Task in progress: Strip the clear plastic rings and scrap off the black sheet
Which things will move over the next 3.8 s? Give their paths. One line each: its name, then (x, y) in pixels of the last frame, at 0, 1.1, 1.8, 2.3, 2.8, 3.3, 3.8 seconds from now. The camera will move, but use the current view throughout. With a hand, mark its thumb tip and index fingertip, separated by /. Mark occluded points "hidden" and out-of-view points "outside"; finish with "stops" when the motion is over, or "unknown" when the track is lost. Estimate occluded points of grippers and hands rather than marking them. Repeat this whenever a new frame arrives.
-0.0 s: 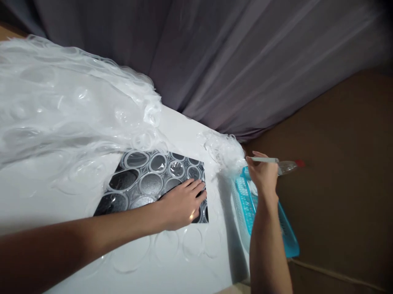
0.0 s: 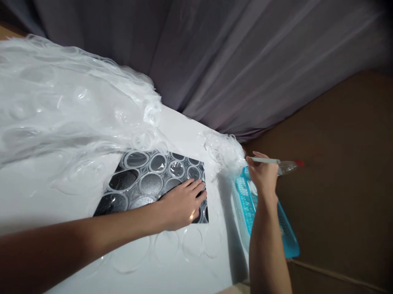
slim white craft knife: (263, 160) (215, 193) (244, 193) (265, 193) (234, 182) (223, 186) (216, 191)
right hand: (250, 156)/(251, 154) (209, 184)/(204, 186) unknown

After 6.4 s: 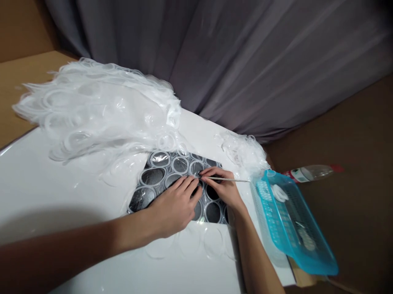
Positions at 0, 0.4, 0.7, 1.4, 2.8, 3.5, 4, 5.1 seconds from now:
slim white craft knife: (225, 179) (223, 184) (220, 189) (264, 165) (198, 186) (250, 144) (195, 157) (179, 164)
left hand: (195, 205)/(201, 188) (195, 205)/(201, 188) (194, 202)/(201, 187) (195, 206)/(201, 188) (173, 195)/(181, 183) (172, 202)/(182, 181) (168, 197)/(174, 175) (169, 202)/(172, 178)
right hand: (202, 177)/(203, 178) (201, 178)/(201, 180) (202, 178)/(198, 181) (247, 152)/(245, 153) (181, 175)/(177, 178) (235, 141)/(236, 144) (170, 160)/(172, 164) (158, 152)/(155, 156)

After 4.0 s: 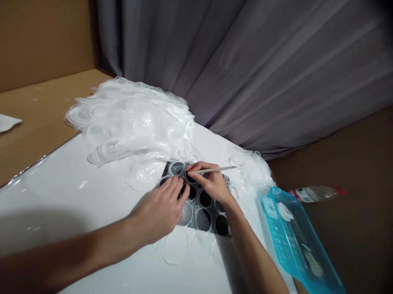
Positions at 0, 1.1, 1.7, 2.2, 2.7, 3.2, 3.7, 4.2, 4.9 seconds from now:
slim white craft knife: (212, 170) (196, 175) (228, 163) (200, 169) (199, 176) (197, 179) (198, 179) (198, 180) (242, 163)
right hand: (189, 171)/(190, 175) (178, 163)/(174, 166) (205, 146)/(202, 151) (180, 175)/(180, 176) (179, 177)/(180, 179) (178, 176)/(177, 179) (178, 176)/(177, 179) (181, 174)/(176, 176) (220, 136)/(216, 138)

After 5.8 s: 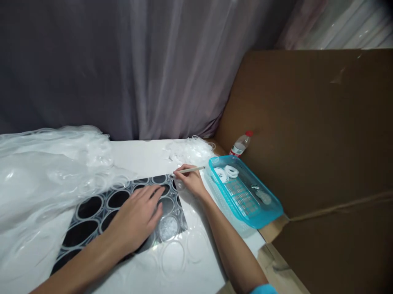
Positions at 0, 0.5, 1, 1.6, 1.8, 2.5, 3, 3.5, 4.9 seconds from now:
slim white craft knife: (189, 170) (188, 172) (187, 173) (183, 178) (178, 181) (184, 168) (184, 168) (175, 178) (203, 146)
left hand: (162, 202)/(165, 189) (176, 201)/(179, 188) (175, 200)/(178, 187) (175, 201)/(178, 189) (175, 201)/(176, 189) (174, 201)/(176, 188) (175, 201)/(176, 188) (175, 201)/(176, 190) (175, 203)/(178, 187)
right hand: (174, 173)/(175, 175) (173, 176)/(175, 177) (173, 177)/(175, 179) (172, 179)/(174, 183) (172, 179)/(173, 184) (169, 174)/(170, 178) (171, 174)/(172, 178) (170, 176)/(172, 181) (196, 152)/(200, 153)

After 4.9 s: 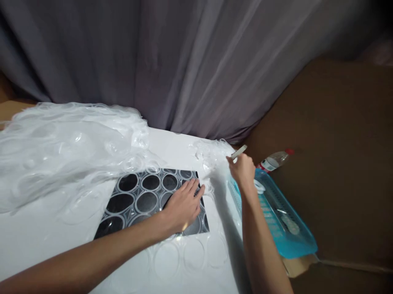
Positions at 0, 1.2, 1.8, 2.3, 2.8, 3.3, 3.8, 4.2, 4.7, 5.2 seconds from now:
slim white craft knife: (238, 153) (212, 166) (204, 168) (200, 177) (204, 167) (221, 155) (189, 167) (187, 168) stops
left hand: (202, 202)/(205, 186) (189, 198)/(193, 185) (187, 198)/(190, 183) (187, 196)/(190, 183) (188, 196)/(190, 183) (190, 197)/(192, 184) (172, 196)/(175, 182) stops
right hand: (228, 157)/(231, 159) (202, 168)/(202, 169) (188, 171)/(190, 173) (185, 175)/(187, 178) (193, 163)/(193, 167) (209, 153)/(212, 158) (170, 169)/(173, 172) (170, 171)/(173, 174) stops

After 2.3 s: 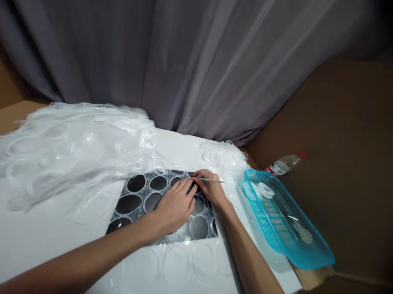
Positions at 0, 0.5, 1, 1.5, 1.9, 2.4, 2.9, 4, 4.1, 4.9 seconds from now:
slim white craft knife: (208, 180) (212, 169) (229, 157) (197, 169) (195, 170) (195, 172) (195, 172) (194, 168) (195, 168) (190, 168)
left hand: (196, 198)/(198, 185) (197, 198)/(198, 185) (198, 200)/(200, 186) (180, 199)/(183, 184) stops
right hand: (193, 177)/(194, 180) (200, 165)/(200, 169) (217, 155)/(220, 160) (178, 170)/(180, 173) (178, 172)/(180, 176) (176, 174)/(180, 178) (177, 175)/(180, 179) (177, 172)/(180, 177) (177, 172)/(180, 177) (181, 165)/(180, 169)

